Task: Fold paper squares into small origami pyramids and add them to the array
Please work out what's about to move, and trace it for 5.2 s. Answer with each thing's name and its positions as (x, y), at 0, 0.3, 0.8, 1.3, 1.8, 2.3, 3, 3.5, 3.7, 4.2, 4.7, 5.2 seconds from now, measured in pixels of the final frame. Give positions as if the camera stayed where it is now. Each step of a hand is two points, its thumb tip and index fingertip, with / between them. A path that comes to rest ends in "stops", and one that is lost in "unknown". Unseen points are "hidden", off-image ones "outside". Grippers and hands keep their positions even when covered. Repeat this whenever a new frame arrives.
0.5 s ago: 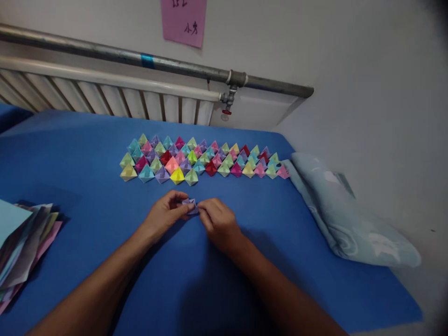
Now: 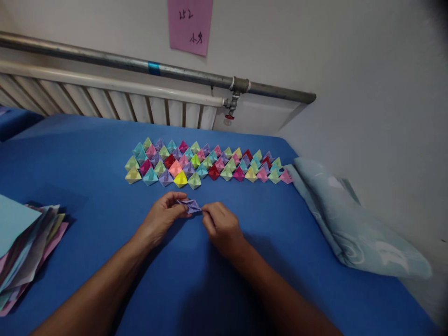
purple origami paper: (191, 207) (188, 208) (192, 221) (197, 223) (196, 223) (191, 210) (191, 228) (197, 217) (197, 220) (197, 223) stops
left hand: (190, 206)/(186, 196) (187, 204)/(187, 198) (193, 214)/(195, 212) (196, 218)/(195, 219) (195, 216)/(196, 216) (192, 207)/(189, 202) (194, 225)/(199, 220) (193, 214)/(193, 217) (194, 215)/(196, 216) (196, 213)/(196, 216) (191, 223)/(191, 223) (193, 222)/(193, 222)
right hand: (205, 212)/(199, 212) (201, 219)/(190, 214) (197, 218)/(195, 217) (200, 215)/(197, 218) (198, 215)/(195, 217) (201, 217)/(197, 213) (201, 218)/(200, 221) (202, 216)/(198, 215) (203, 218)/(197, 219) (201, 214)/(198, 219) (199, 221)/(199, 215) (198, 221)/(198, 214)

